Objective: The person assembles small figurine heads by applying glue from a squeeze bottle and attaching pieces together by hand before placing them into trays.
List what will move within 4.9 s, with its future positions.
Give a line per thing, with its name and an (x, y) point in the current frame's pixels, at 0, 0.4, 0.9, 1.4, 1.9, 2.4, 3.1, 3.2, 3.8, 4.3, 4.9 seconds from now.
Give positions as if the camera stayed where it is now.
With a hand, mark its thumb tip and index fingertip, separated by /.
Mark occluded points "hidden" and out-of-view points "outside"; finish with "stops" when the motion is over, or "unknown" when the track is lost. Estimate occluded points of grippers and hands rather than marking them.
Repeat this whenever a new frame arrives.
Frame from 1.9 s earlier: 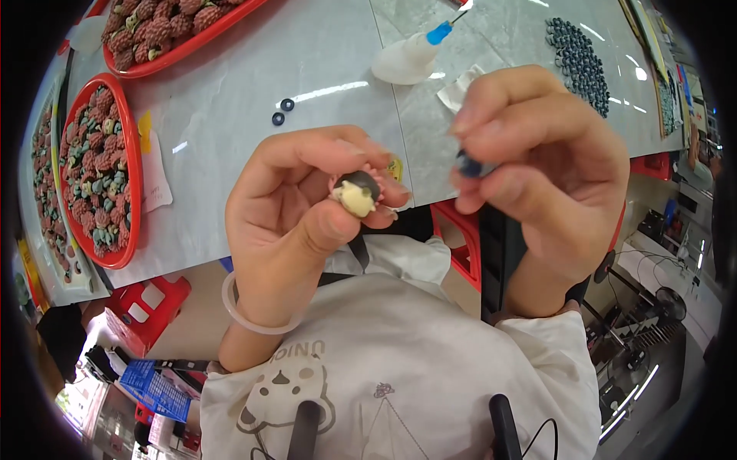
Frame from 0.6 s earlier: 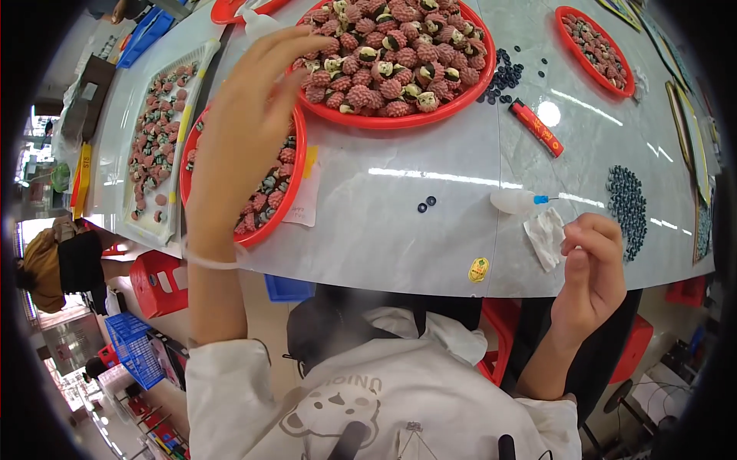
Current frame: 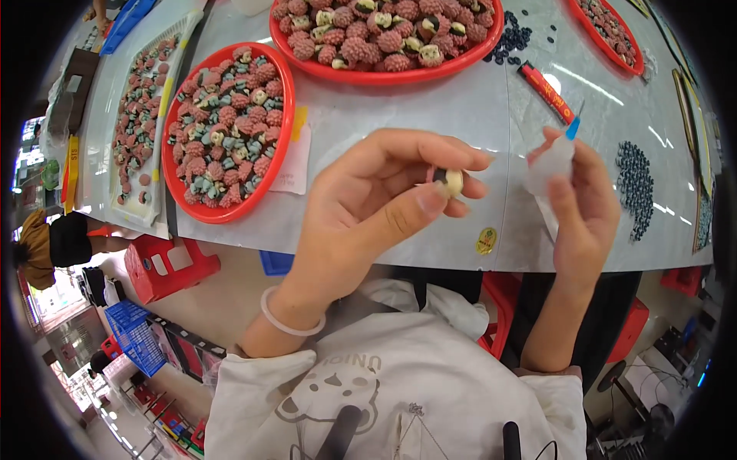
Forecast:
squeeze glue bottle with blue nozzle: (553, 163) (593, 226) (586, 227) (598, 256) (586, 277) (543, 147) (533, 154) stops
pink-haired figurine head: (446, 181) (464, 215) (465, 228) (476, 235) (472, 234) (470, 238) (467, 223) (481, 227) (480, 241) (482, 243) (474, 230)
blue-grey figurine body: hidden hidden hidden hidden hidden hidden (622, 165) (618, 194) (517, 247) (501, 249) (489, 233)
left hand: (455, 199)/(450, 156) (449, 200)/(470, 188) (462, 232)/(473, 203) (472, 241)/(480, 203) (469, 246)/(476, 203) (466, 249)/(466, 216) (463, 228)/(461, 197) (474, 232)/(477, 199) (480, 256)/(475, 205) (481, 268)/(473, 212) (468, 239)/(476, 203)
right hand: (556, 178)/(556, 136) (612, 255)/(609, 183) (630, 243)/(604, 189) (640, 277)/(642, 202) (604, 334)/(628, 252) (540, 161)/(565, 135) (630, 175)/(629, 160) (625, 208)/(624, 179) (529, 263)/(538, 234) (507, 256)/(525, 244) (501, 241)/(511, 239)

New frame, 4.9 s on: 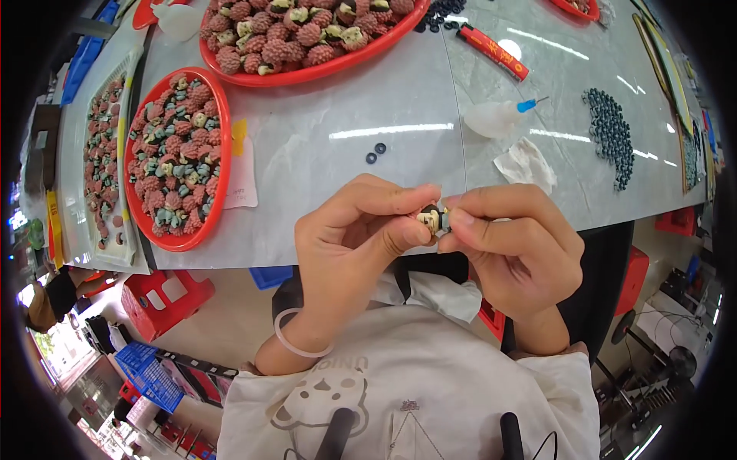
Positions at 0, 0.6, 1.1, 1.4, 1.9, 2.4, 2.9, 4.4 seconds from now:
squeeze glue bottle with blue nozzle: (493, 118) (493, 118) (493, 118) (493, 118) (493, 118) (493, 118) (417, 127) (541, 236)
pink-haired figurine head: hidden hidden hidden hidden hidden outside (394, 217) (424, 234)
left hand: (424, 230)/(425, 191) (180, 164)/(164, 136) (178, 153)/(165, 121) (187, 158)/(172, 125) (197, 19)/outside outside (412, 248)/(407, 209) (422, 246)/(417, 206)
right hand: (459, 227)/(467, 224) (464, 224)/(464, 197) (469, 207)/(462, 194) (475, 208)/(467, 195) (498, 189)/(492, 180) (552, 148)/(554, 126) (425, 141)/(409, 103) (570, 281)/(570, 186)

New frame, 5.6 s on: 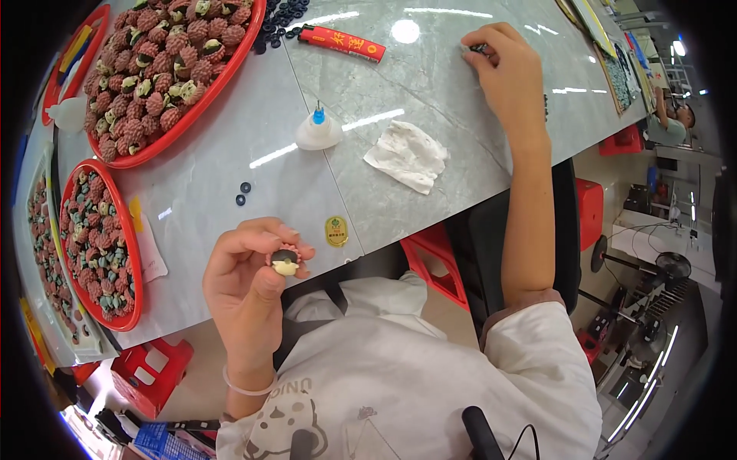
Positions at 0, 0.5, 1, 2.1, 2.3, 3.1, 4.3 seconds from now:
squeeze glue bottle with blue nozzle: (319, 131) (319, 131) (319, 131) (319, 131) (319, 131) (409, 188) (353, 121)
pink-haired figurine head: (284, 260) (294, 261) (301, 280) hidden hidden hidden hidden
blue-grey figurine body: (474, 48) (444, 166) (331, 270) hidden hidden hidden hidden
pink-haired figurine head: hidden hidden hidden hidden (112, 96) (257, 242) (293, 249)
left hand: (271, 275)/(271, 243) (276, 282)/(281, 227) (288, 305)/(284, 246) (114, 102)/(123, 72) (121, 96)/(119, 77) (242, 264)/(255, 203) (285, 261)/(281, 223)
right hand: (486, 53)/(482, 43) (455, 179)/(445, 142) (346, 282)/(342, 250) (426, 165)/(418, 150) (441, 141)/(437, 124) (429, 237)/(410, 114) (363, 136)/(371, 89)

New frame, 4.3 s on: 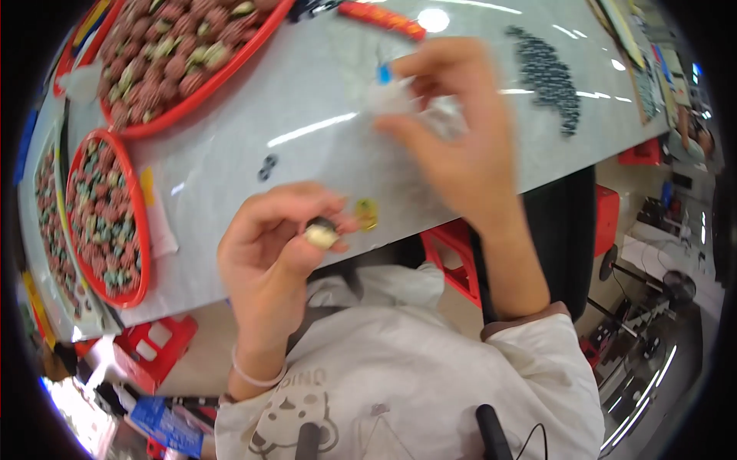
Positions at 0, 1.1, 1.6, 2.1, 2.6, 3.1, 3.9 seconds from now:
squeeze glue bottle with blue nozzle: (394, 99) (358, 126) (358, 126) (358, 126) (358, 126) (355, 113) (452, 183)
pink-haired figurine head: (321, 232) (334, 240) (334, 249) (141, 200) hidden hidden hidden
blue-grey figurine body: hidden (381, 233) (360, 243) (138, 216) hidden hidden hidden
pink-haired figurine head: hidden hidden hidden hidden hidden (181, 170) (313, 221)
left hand: (312, 246)/(308, 203) (319, 261)/(320, 202) (335, 284)/(327, 220) (168, 233)/(145, 181) (123, 76)/(122, 57) (174, 161)/(170, 135) (290, 239)/(311, 170)
right hand: (403, 117)/(419, 67) (407, 237)/(388, 200) (382, 232)/(381, 231) (394, 319)/(374, 208) (499, 121)/(489, 99) (379, 125)/(374, 74) (549, 180)/(501, 99)

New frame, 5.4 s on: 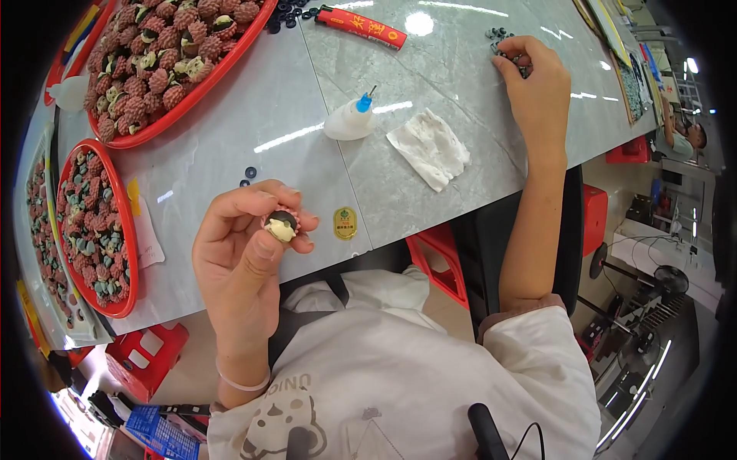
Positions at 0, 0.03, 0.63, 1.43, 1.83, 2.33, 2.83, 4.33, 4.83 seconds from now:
squeeze glue bottle with blue nozzle: (349, 120) (349, 120) (349, 120) (349, 120) (349, 120) (378, 129) (438, 177) (345, 114) (345, 114)
pink-haired figurine head: (281, 224) (283, 225) (307, 247) (254, 273) hidden hidden hidden hidden hidden
blue-grey figurine body: (497, 51) (497, 50) (358, 242) (271, 285) hidden hidden hidden hidden hidden
pink-haired figurine head: hidden hidden hidden hidden hidden (208, 228) (260, 229) (271, 234) (302, 232)
blue-grey figurine body: hidden hidden hidden hidden hidden hidden hidden (496, 53) (429, 178)
left hand: (267, 236)/(267, 200) (268, 238)/(268, 201) (290, 263)/(298, 204) (266, 291)/(237, 229) (125, 118)/(127, 84) (175, 238)/(207, 188) (251, 252)/(250, 182) (265, 247)/(257, 208) (290, 250)/(290, 196)
right hand: (507, 58)/(513, 49) (506, 58)/(513, 48) (380, 256)/(373, 219) (328, 320)/(329, 265) (474, 132)/(456, 102) (384, 131)/(370, 88) (503, 198)/(459, 99) (487, 64)/(486, 42) (455, 180)/(438, 147)

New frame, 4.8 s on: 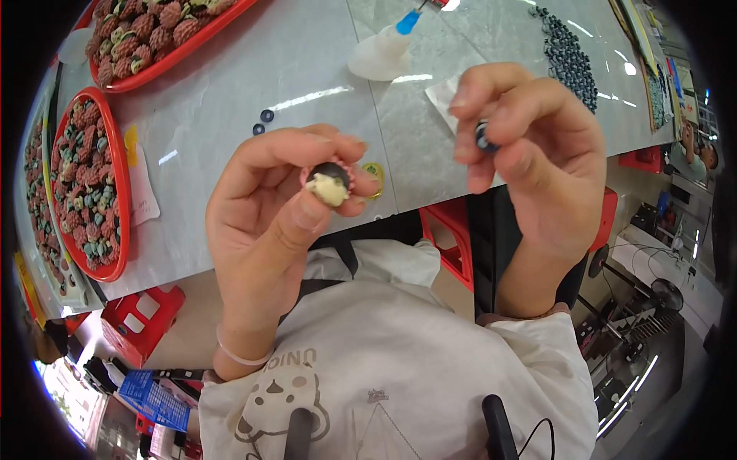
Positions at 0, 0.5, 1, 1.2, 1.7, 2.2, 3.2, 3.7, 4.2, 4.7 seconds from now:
squeeze glue bottle with blue nozzle: (381, 55) (381, 55) (381, 55) (381, 55) (381, 55) (439, 58) (521, 191) (553, 119) (400, 74) (400, 74)
pink-haired figurine head: (329, 183) (347, 196) (347, 197) (313, 186) hidden hidden hidden hidden hidden hidden
blue-grey figurine body: (487, 136) (398, 190) (377, 192) (337, 190) hidden hidden hidden hidden hidden hidden
pink-haired figurine head: hidden hidden hidden hidden hidden (145, 14) (328, 183) (324, 167) (293, 180) (306, 182)
left hand: (314, 203)/(317, 140) (343, 225)/(335, 151) (350, 249)/(336, 163) (321, 225)/(312, 147) (138, 6)/outside (156, 10)/outside (307, 203)/(329, 133) (299, 188)/(313, 133) (276, 196)/(283, 153) (284, 193)/(290, 148)
right hand: (519, 141)/(497, 104) (407, 214)/(429, 143) (395, 197)/(409, 182) (354, 219)/(365, 189) (447, 70)/(452, 27) (442, 84)/(447, 33) (560, 242)/(572, 114) (582, 156)/(570, 80) (490, 54)/(490, 14) (564, 76)/(556, 48)

